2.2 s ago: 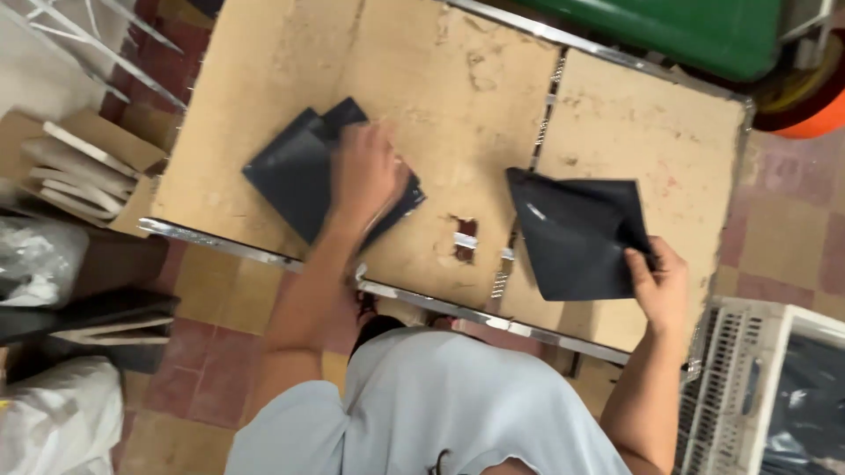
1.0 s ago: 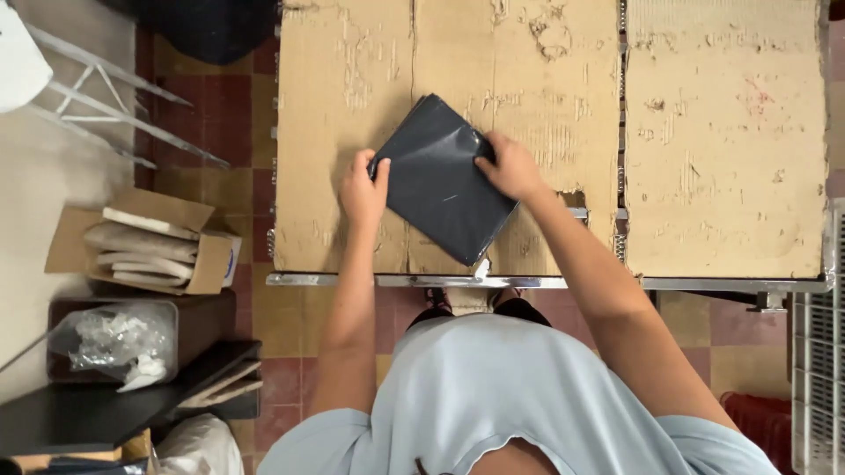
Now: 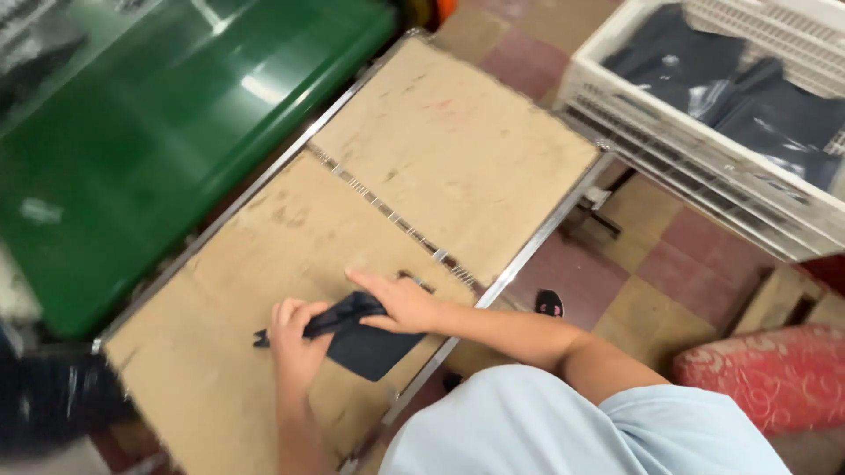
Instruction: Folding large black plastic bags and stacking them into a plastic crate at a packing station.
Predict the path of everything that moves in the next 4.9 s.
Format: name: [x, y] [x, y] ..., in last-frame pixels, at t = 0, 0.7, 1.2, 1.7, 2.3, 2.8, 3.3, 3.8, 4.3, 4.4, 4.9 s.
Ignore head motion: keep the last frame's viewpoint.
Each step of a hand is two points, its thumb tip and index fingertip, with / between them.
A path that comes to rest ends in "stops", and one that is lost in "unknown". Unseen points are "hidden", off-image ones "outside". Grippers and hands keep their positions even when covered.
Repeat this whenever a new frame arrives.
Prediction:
folded black plastic bag: [359, 334] [632, 145] [843, 43] [666, 65] [654, 68] [667, 51] [683, 41] stops
left hand: [331, 323]/[325, 310] [601, 170]/[598, 170] [691, 135]/[691, 141] [699, 96]/[694, 99] [639, 147]/[623, 108] [638, 153]/[622, 111] [636, 114]/[633, 92] [696, 116]/[681, 115] [472, 289]/[470, 285] [433, 316]/[430, 311] [375, 374]/[372, 369]
right hand: [364, 322]/[352, 282] [725, 91]/[722, 91] outside [687, 18]/[679, 13] [677, 22]/[677, 12] [668, 25]/outside [633, 68]/[629, 40] [681, 31]/[679, 26] [509, 219]/[503, 201] [477, 238]/[473, 211] [446, 271]/[448, 225]

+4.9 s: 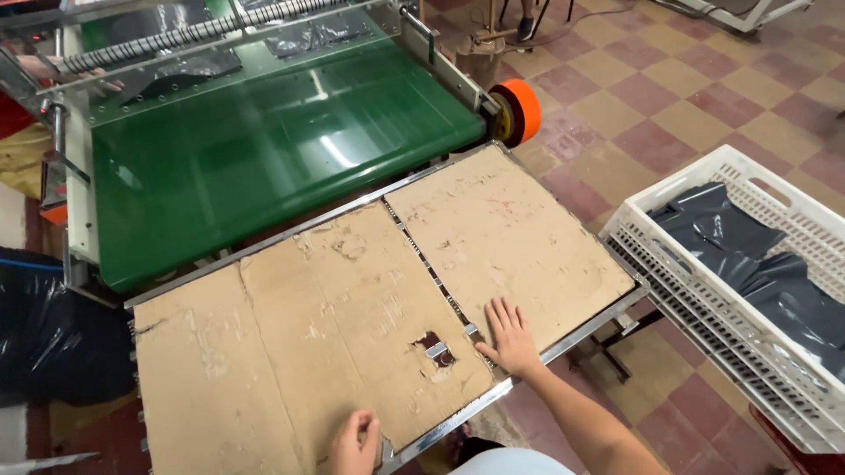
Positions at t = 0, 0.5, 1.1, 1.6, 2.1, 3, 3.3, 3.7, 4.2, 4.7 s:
large black plastic bag: [178, 69] [178, 69] [178, 69] [178, 69] [219, 202] [280, 434] [269, 359] [283, 351] [275, 358] [289, 353]
large black plastic bag: [314, 34] [314, 34] [314, 34] [314, 34] [405, 137] [445, 229] stops
left hand: [374, 423]/[372, 417] [358, 408]/[335, 395] [274, 279]/[273, 284] [231, 255]/[245, 259] [204, 275]/[222, 283] outside [169, 398]/[126, 394] outside outside [297, 368]/[288, 355]
right hand: [472, 345]/[486, 304] [471, 343]/[482, 304] [436, 223]/[433, 226] [422, 190]/[420, 197] [433, 201]/[440, 208] outside [345, 316]/[351, 303] [387, 367]/[394, 356] [386, 381]/[404, 364] [312, 274]/[298, 238]

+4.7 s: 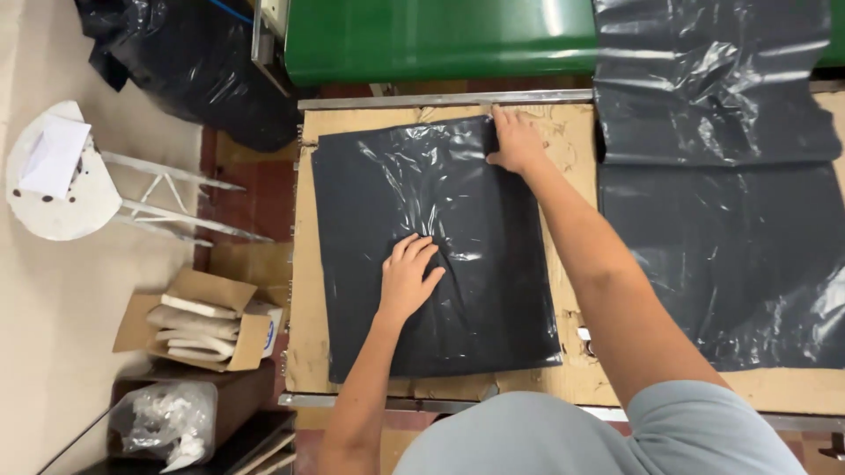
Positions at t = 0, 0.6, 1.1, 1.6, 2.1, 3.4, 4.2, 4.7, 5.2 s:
large black plastic bag: [436, 244] [430, 306] [423, 326] [431, 329] [452, 331] [441, 333] stops
large black plastic bag: [720, 185] [720, 185] [720, 185] [720, 185] [720, 185] [824, 274] [670, 249] [682, 250] [685, 274]
left hand: [441, 269]/[436, 249] [296, 232]/[315, 227] [432, 305]/[420, 268] [381, 398]/[372, 392] [390, 315]/[380, 323] [674, 395]/[696, 379] [580, 180]/[561, 196] [669, 252]/[660, 227] [662, 260]/[680, 241]
right hand: [490, 161]/[495, 108] [522, 327]/[512, 324] [405, 305]/[413, 269] [423, 411]/[408, 363] [486, 358]/[480, 358] outside [796, 203]/[799, 192] [745, 196]/[782, 182] [803, 204]/[809, 199]

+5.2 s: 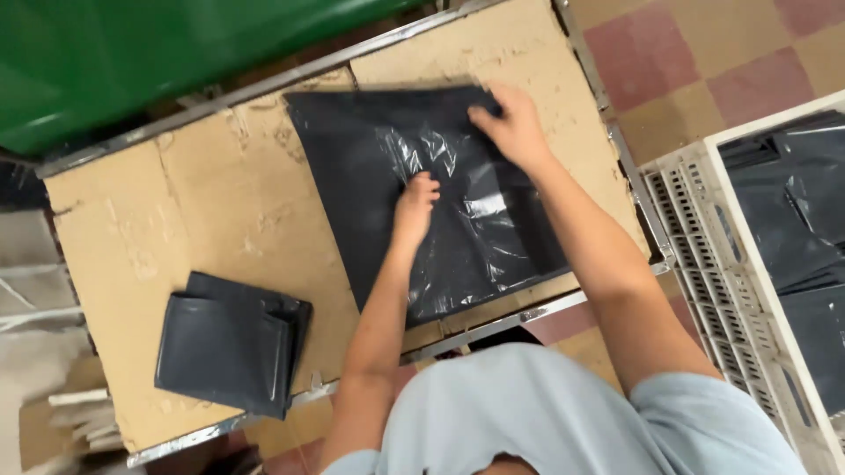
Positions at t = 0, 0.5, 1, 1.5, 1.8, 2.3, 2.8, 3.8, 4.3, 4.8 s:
large black plastic bag: [231, 346] [231, 346] [231, 346] [231, 346] [231, 346] [231, 346] [209, 350] [215, 344] hidden hidden
large black plastic bag: [429, 205] [444, 248] [446, 246] [440, 258] [466, 235] [476, 230] [449, 240] [219, 337] [213, 332] [237, 334]
left hand: [425, 195]/[432, 173] [336, 214]/[330, 210] [420, 254]/[388, 220] [461, 342]/[445, 341] [386, 216]/[411, 229] [429, 210]/[414, 208] [252, 292]/[236, 292] [161, 340]/[155, 327] [201, 334]/[154, 317] [216, 290]/[193, 275]
right hand: [473, 110]/[474, 104] [559, 226]/[543, 237] [475, 201]/[487, 160] [451, 340]/[446, 323] [514, 273]/[506, 278] [531, 225]/[550, 189] [481, 206]/[491, 200] [231, 295]/[230, 293] [238, 421]/[214, 399] [229, 407]/[207, 373]

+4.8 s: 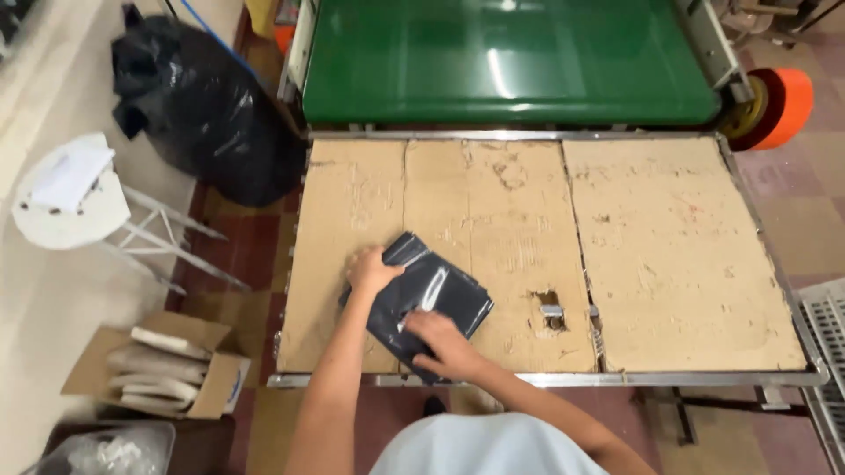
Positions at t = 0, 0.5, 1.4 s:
large black plastic bag: [425, 303] [549, 314] outside
left hand: [405, 267]/[384, 252] [554, 293]/[560, 282] outside
right hand: [409, 359]/[402, 322] [576, 309]/[576, 298] outside

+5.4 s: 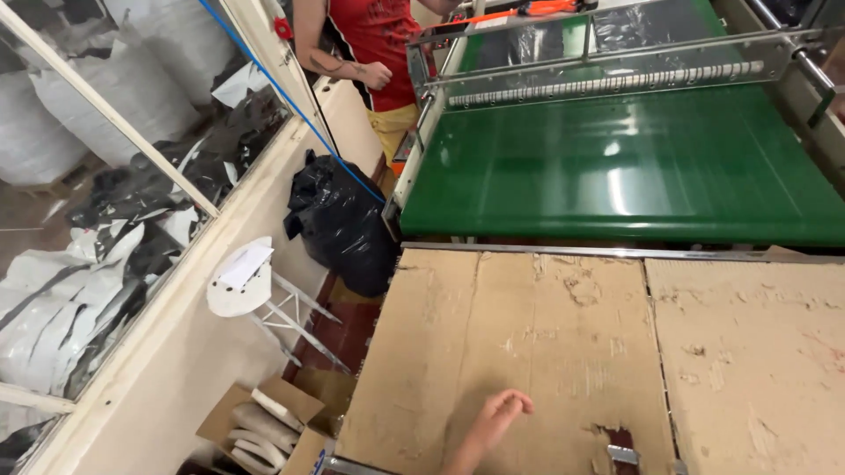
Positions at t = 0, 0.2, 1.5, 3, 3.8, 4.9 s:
large black plastic bag: [518, 45] [518, 45] [493, 194] [449, 313] [435, 308] [448, 320]
large black plastic bag: [647, 29] [647, 29] [702, 215] [749, 347] stops
left hand: [521, 399]/[529, 408] [511, 344]/[518, 353] [459, 281]/[455, 295] [397, 399]/[392, 406] [388, 414]/[383, 443] [415, 317]/[450, 332]

